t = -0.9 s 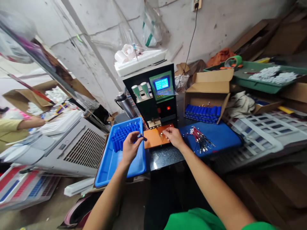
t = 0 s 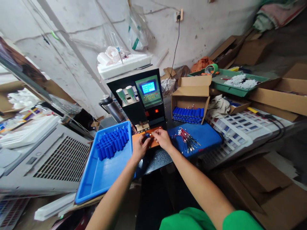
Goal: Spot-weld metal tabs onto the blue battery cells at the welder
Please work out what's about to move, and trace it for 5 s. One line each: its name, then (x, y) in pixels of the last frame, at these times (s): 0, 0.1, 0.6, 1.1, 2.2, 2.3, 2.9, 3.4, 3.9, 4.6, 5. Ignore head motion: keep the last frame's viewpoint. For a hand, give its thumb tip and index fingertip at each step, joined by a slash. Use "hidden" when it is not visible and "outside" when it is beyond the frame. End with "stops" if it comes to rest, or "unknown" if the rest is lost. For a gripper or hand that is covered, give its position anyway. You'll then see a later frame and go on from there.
wire lead with metal tabs: (152, 135) (152, 135) (150, 134) (148, 132) (148, 132) (148, 133) (150, 135) (151, 135) (149, 142) (155, 134) (153, 134)
left hand: (151, 138)/(151, 136) (150, 138)/(151, 136) (150, 138)/(151, 135) (149, 137)/(150, 134) (149, 137)/(150, 134) (149, 137)/(150, 133) (149, 138)/(148, 135) (147, 146)/(148, 147) (147, 145)/(147, 146) (150, 145)/(151, 137) (149, 136)/(148, 139)
right hand: (152, 132)/(153, 135) (151, 131)/(152, 134) (150, 130)/(150, 133) (148, 131)/(147, 132) (146, 131)/(147, 132) (147, 131)/(147, 132) (149, 134)/(152, 138) (151, 132)/(154, 138) (148, 142)/(148, 142) (154, 132)/(156, 134) (153, 132)/(155, 134)

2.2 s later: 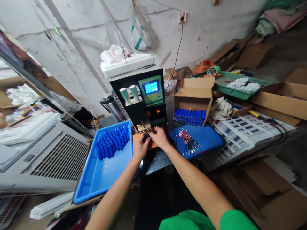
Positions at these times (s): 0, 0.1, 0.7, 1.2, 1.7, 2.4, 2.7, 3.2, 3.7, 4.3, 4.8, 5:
wire lead with metal tabs: (149, 132) (149, 133) (151, 135) (152, 135) (150, 142) (156, 134) (155, 135) (153, 134) (150, 132) stops
left hand: (150, 137)/(151, 134) (151, 137)/(151, 133) (150, 138)/(149, 135) (148, 146)/(149, 147) (147, 145)/(148, 146) (151, 145)/(152, 138) (151, 136)/(150, 139) (152, 136)/(152, 134) stops
right hand: (148, 131)/(148, 132) (148, 131)/(148, 132) (150, 134)/(153, 139) (152, 132)/(155, 138) (149, 142)/(149, 142) (156, 132)/(158, 135) (155, 132)/(157, 135) (154, 131)/(155, 134) (149, 130)/(149, 134) stops

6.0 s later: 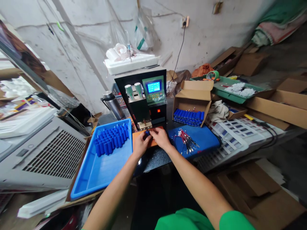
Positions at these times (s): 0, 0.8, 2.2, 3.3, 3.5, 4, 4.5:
blue battery cell: (147, 134) (158, 131) hidden hidden hidden hidden hidden
wire lead with metal tabs: (154, 131) (162, 130) hidden hidden hidden hidden hidden
wire lead with metal tabs: hidden hidden hidden hidden hidden (180, 128) (152, 136)
left hand: (151, 135)/(151, 132) (154, 137)/(154, 131) (155, 138)/(156, 139) (155, 138)/(156, 139) (155, 137)/(155, 138) (154, 137)/(155, 136) (151, 138)/(153, 137)

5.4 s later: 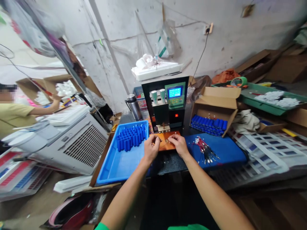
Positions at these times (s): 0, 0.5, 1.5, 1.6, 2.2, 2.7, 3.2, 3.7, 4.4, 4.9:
blue battery cell: hidden hidden (147, 133) (151, 131) (155, 132) (165, 134) stops
blue battery cell: hidden hidden (147, 134) (151, 133) (153, 132) (160, 131) stops
wire lead with metal tabs: (166, 139) (169, 141) (170, 138) (170, 138) (170, 137) (172, 136) (169, 134) stops
left hand: (158, 137)/(160, 141) (131, 145)/(124, 144) (152, 134)/(149, 135) (157, 132)/(154, 133) (157, 134)/(155, 134) (170, 137)/(169, 136) stops
right hand: (169, 137)/(169, 140) (170, 139)/(170, 141) (172, 136)/(171, 138) (172, 136)/(172, 138) (172, 135)/(171, 137) (173, 133)/(173, 135) (171, 130)/(171, 132) (168, 130)/(167, 131) (168, 130)/(167, 132) (169, 132)/(168, 134)

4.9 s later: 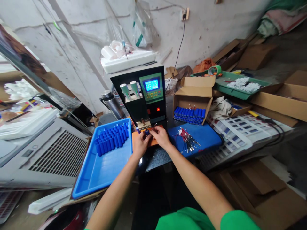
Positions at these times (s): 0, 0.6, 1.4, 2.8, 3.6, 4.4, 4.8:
wire lead with metal tabs: (150, 130) (152, 132) (149, 138) (153, 135) (154, 133) (153, 131) (149, 129)
left hand: (151, 134)/(151, 133) (146, 140)/(146, 139) (150, 140)/(150, 143) (151, 136)/(148, 133) (150, 133)/(149, 132) stops
right hand: (150, 130)/(150, 132) (150, 130)/(154, 135) (149, 138)/(150, 139) (153, 132)/(156, 135) (154, 130)/(156, 133) (153, 128)/(154, 130) (149, 128)/(150, 130)

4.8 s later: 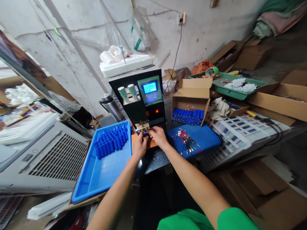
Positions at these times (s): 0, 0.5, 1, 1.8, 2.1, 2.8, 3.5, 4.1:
blue battery cell: (145, 134) (146, 135) (146, 135) (146, 135) (146, 135) (146, 135) (147, 134) (190, 111)
wire lead with metal tabs: (149, 132) (149, 132) (148, 132) (148, 133) (149, 133) (148, 133) (149, 134) (191, 109)
right hand: (149, 130)/(149, 132) (148, 130)/(149, 133) (147, 130)/(148, 133) (147, 131)/(149, 134) (147, 132)/(149, 134) (147, 131)/(148, 134) (145, 134)/(147, 136) (188, 113)/(188, 108)

